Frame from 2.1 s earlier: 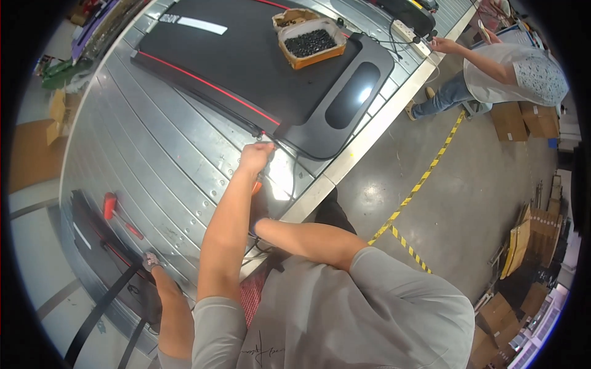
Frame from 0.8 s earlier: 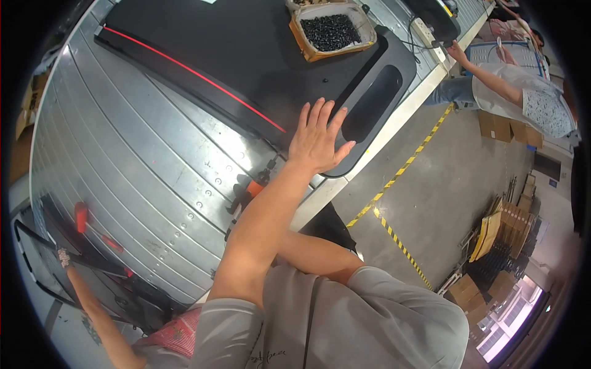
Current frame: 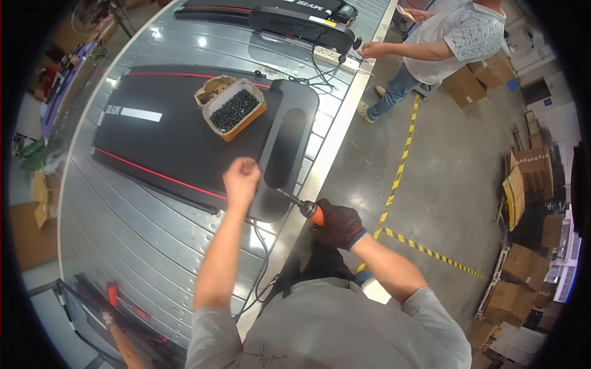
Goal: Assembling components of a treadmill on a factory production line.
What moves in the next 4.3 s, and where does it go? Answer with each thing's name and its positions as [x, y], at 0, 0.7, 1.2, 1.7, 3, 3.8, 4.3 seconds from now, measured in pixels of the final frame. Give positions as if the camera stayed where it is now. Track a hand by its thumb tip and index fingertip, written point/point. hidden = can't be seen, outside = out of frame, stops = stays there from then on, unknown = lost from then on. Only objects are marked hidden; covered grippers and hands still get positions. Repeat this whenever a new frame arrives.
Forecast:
orange electric screwdriver: [315, 214] [350, 207] [353, 209] [317, 214] [346, 191] [336, 157] [364, 142]
small black screw: [276, 167] [311, 188] [318, 200] [281, 202] hidden hidden hidden
left hand: [257, 167]/[255, 162] [300, 190]/[302, 188] [308, 203]/[307, 200] [274, 203]/[275, 201] [227, 116]/[228, 114] [271, 128]/[271, 120] [307, 127]/[313, 125]
right hand: [315, 230]/[320, 212] [356, 224]/[351, 205] [364, 223]/[353, 214] [326, 226]/[318, 215] [346, 205]/[347, 192] [336, 172]/[338, 158] [370, 157]/[363, 141]

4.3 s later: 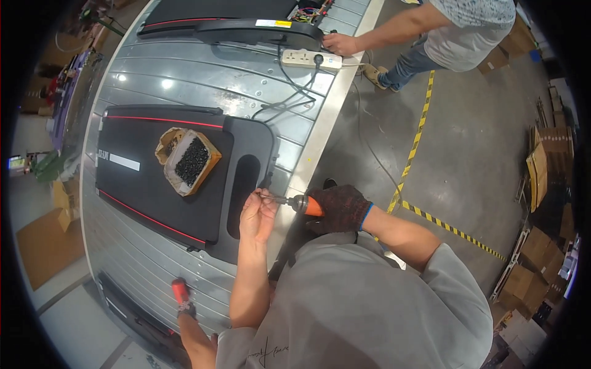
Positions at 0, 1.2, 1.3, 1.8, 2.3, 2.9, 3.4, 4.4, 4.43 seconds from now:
orange electric screwdriver: [312, 206] [304, 185] [305, 182] [306, 183] [325, 168] [328, 135] [307, 131] [298, 114] [299, 113]
left hand: [252, 195]/[258, 191] [268, 173]/[271, 168] [271, 174]/[273, 170] unknown
right hand: [313, 227]/[313, 201] [310, 197]/[309, 183] [311, 195]/[310, 180] [311, 192]/[311, 180] [325, 184]/[327, 166] [323, 149]/[328, 134] [304, 145]/[310, 131] [311, 120]/[296, 112] [311, 119]/[297, 113]

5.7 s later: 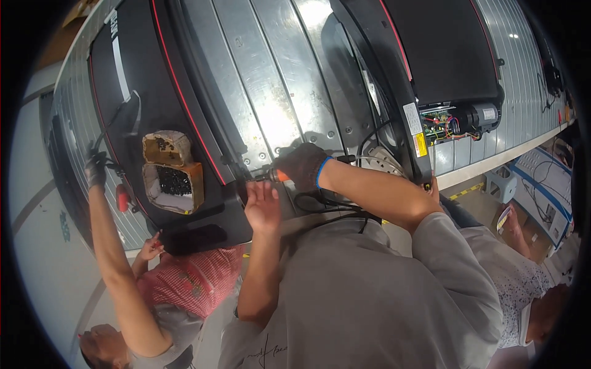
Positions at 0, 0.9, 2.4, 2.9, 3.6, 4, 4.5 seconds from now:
orange electric screwdriver: [281, 174] [284, 169] [389, 250] [394, 258] [385, 261] [388, 261] [396, 255]
two-part cardboard box of black screws: [173, 177] [176, 181] [296, 264] [288, 248] [286, 221] [290, 218] [297, 211]
left hand: [245, 189]/[248, 182] [220, 173]/[212, 166] [308, 284]/[300, 284] [298, 271]/[291, 271] [294, 249]/[286, 244] [297, 247]/[288, 242] [303, 244]/[293, 239]
right hand: [295, 176]/[287, 170] [300, 173]/[284, 160] [382, 261]/[390, 251] [384, 262]/[392, 257] [378, 259]/[387, 255] [381, 261]/[389, 257] [383, 258]/[391, 252]

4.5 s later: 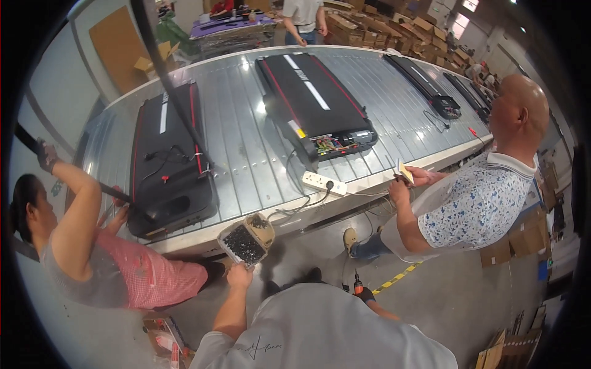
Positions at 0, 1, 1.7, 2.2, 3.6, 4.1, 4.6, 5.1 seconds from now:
orange electric screwdriver: [358, 290] [365, 286] [366, 287] [358, 282] [388, 143] stops
two-part cardboard box of black screws: [247, 240] [250, 232] [279, 164] [308, 126] [347, 126] stops
black treadmill base with red stripes: [312, 100] [312, 100] [312, 100] [312, 100] [305, 107] [308, 106] [331, 120] [329, 126]
left hand: [253, 269]/[244, 267] [248, 267]/[245, 265] [269, 202]/[267, 200] [303, 144]/[299, 140] [320, 194]/[322, 183] [332, 168]/[323, 163] [366, 182]/[358, 180] [362, 182]/[359, 182]
right hand: [346, 298]/[354, 294] [353, 293]/[360, 291] [353, 289]/[360, 288] [346, 286]/[353, 288] [353, 159]/[351, 160] [354, 160]/[353, 162] [379, 173]/[378, 164] [365, 178]/[361, 174]

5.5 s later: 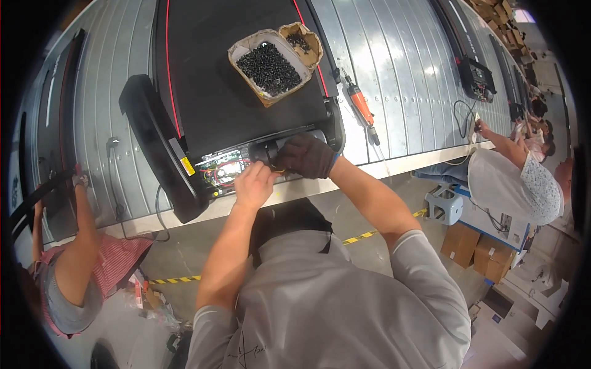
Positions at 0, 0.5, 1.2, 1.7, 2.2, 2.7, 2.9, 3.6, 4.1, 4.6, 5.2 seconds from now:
orange electric screwdriver: [361, 106] [361, 106] [361, 106] [361, 106] [361, 106] [361, 106] [361, 106] [350, 105] [406, 158] [396, 169] [386, 158]
black treadmill base with red stripes: [240, 65] [240, 65] [240, 65] [240, 65] [240, 65] [240, 65] [242, 47] [230, 61] [267, 53] [289, 50] [289, 50]
black plastic motor cover: [162, 149] [162, 149] [268, 186] [270, 178] [281, 173] [262, 164] [264, 167] [255, 171] [328, 143] [371, 124] [371, 124]
left hand: [277, 173]/[268, 175] [192, 215]/[202, 202] [162, 220]/[159, 200] [192, 220]/[165, 201] [188, 215]/[170, 201] [183, 152]/[172, 165] [190, 153]/[174, 169] [181, 150]/[175, 154] [266, 138]/[249, 140] [355, 65]/[355, 60] [358, 79]/[355, 78]
right hand: [288, 168]/[281, 161] [288, 171]/[285, 168] [384, 151]/[365, 141] [398, 156]/[375, 157] [385, 146]/[368, 146] [322, 112]/[339, 103] [322, 110]/[335, 111] [340, 112]/[355, 97] [404, 156]/[400, 152] [394, 172]/[389, 162] [381, 168]/[384, 154]

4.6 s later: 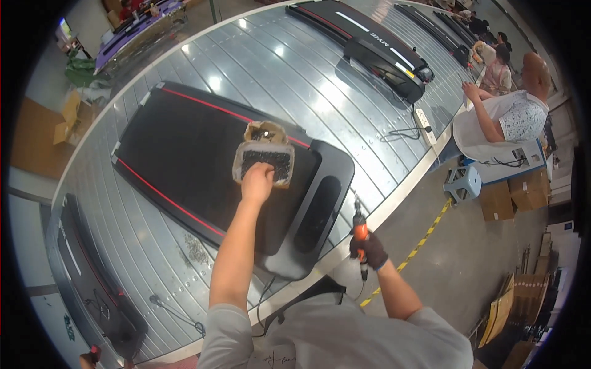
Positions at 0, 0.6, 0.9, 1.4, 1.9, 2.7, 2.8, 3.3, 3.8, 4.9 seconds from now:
orange electric screwdriver: [361, 237] [340, 241] [311, 264] [276, 302] [246, 294] [259, 290] [258, 288] [250, 285] [337, 279] [352, 269]
black treadmill base with red stripes: [226, 171] [226, 171] [226, 171] [226, 171] [226, 171] [226, 171] [226, 171] [233, 192] [229, 181] [229, 181]
left hand: [272, 173]/[271, 168] [275, 193]/[274, 193] [263, 244]/[268, 245] [232, 275]/[236, 276] [258, 260]/[262, 262] [305, 267]/[302, 257] [310, 258]/[307, 238] [312, 262]/[313, 241] [267, 162]/[265, 158] [310, 245]/[314, 250]
right hand: [358, 244]/[352, 234] [339, 253]/[340, 235] [319, 281]/[315, 259] [272, 319]/[276, 300] [234, 295]/[239, 291] [243, 306]/[246, 296] [244, 305]/[249, 296] [240, 309]/[245, 301] [323, 283]/[329, 279] [355, 283]/[356, 266]

